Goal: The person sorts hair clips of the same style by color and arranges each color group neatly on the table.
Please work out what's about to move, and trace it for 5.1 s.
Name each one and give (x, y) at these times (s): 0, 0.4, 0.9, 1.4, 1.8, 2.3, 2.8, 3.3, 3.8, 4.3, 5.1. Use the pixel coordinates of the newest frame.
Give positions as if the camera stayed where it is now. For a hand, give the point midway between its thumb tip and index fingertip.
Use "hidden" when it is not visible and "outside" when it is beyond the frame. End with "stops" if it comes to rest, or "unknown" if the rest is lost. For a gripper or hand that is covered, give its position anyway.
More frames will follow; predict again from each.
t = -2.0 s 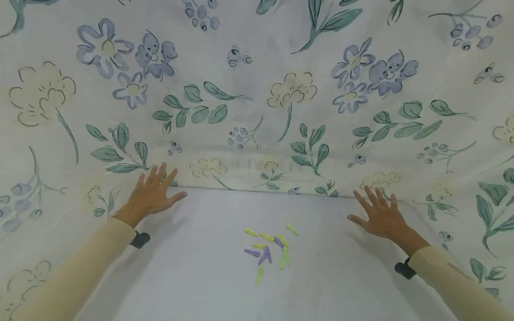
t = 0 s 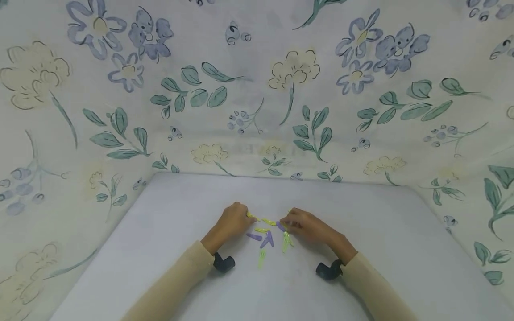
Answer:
yellow hair clip: (251, 217) (256, 217) (254, 216) (253, 216) (250, 214) (227, 209) (222, 209) stops
left hand: (246, 222) (253, 220) (251, 219) (249, 219) (245, 217) (222, 211) (217, 211) stops

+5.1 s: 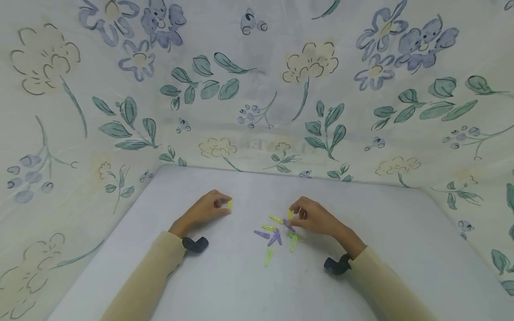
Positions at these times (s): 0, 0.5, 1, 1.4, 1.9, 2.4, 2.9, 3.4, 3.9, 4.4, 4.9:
yellow hair clip: (290, 215) (259, 200) (233, 199) (234, 203) stops
right hand: (284, 218) (250, 203) (225, 202) (227, 206) (227, 209) (227, 207) (230, 201) (259, 205) (268, 223) (260, 229) (263, 218)

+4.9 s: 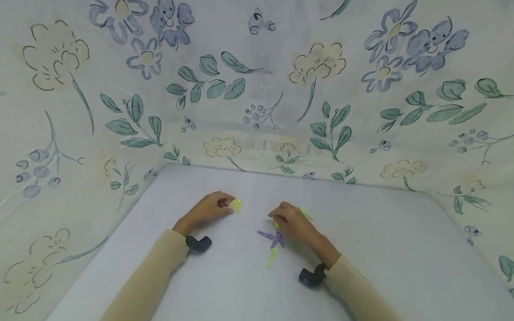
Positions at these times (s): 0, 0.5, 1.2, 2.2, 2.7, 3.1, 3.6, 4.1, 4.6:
yellow hair clip: (275, 224) (273, 224) (274, 223) (275, 224) (274, 224) (274, 221) (262, 210) (243, 203) (244, 205)
right hand: (267, 218) (269, 223) (270, 223) (270, 227) (269, 227) (268, 225) (256, 213) (238, 205) (239, 207)

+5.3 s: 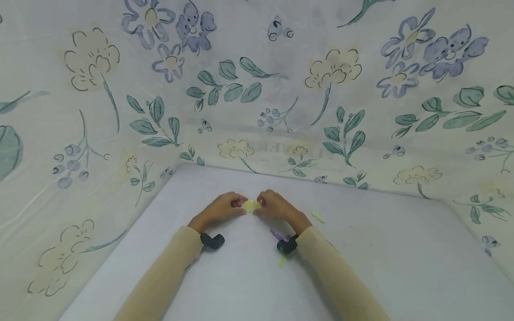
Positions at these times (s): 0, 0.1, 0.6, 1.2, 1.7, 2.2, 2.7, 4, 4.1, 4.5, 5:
yellow hair clip: hidden hidden (292, 220) (294, 219) (292, 221) (290, 219) (290, 210) (262, 198) (261, 198) (259, 203) (261, 206)
right hand: (250, 208) (251, 207) (278, 213) (289, 213) (287, 222) (285, 223) (284, 213) (255, 201) (254, 200) (252, 206) (255, 209)

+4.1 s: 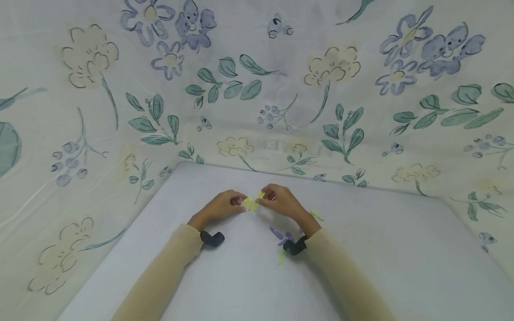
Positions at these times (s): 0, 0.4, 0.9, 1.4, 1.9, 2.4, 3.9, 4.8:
left hand: (240, 204) (240, 204) (240, 204) (240, 203) (241, 203) (241, 202) (277, 234) (268, 235)
right hand: (254, 198) (252, 204) (255, 206) (255, 207) (256, 206) (256, 203) (299, 223) (298, 224)

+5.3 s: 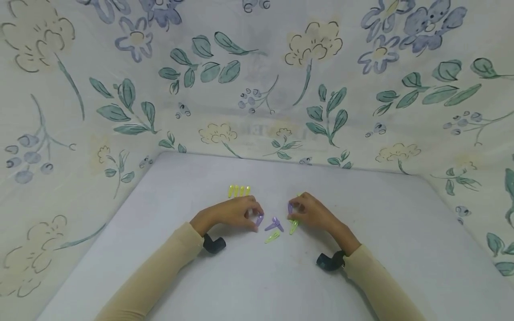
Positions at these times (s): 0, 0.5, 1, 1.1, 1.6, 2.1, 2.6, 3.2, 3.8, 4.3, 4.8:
purple hair clip: (259, 219) (253, 214) (229, 205) stops
purple hair clip: (290, 209) (290, 210) (291, 210) (291, 210) (290, 210) (290, 210) (290, 210) (290, 210) (291, 210) (282, 202) (245, 200)
left hand: (255, 223) (248, 216) (225, 209) (223, 208) stops
right hand: (284, 211) (284, 211) (284, 212) (284, 212) (285, 212) (285, 212) (285, 212) (285, 212) (285, 212) (275, 204) (238, 202)

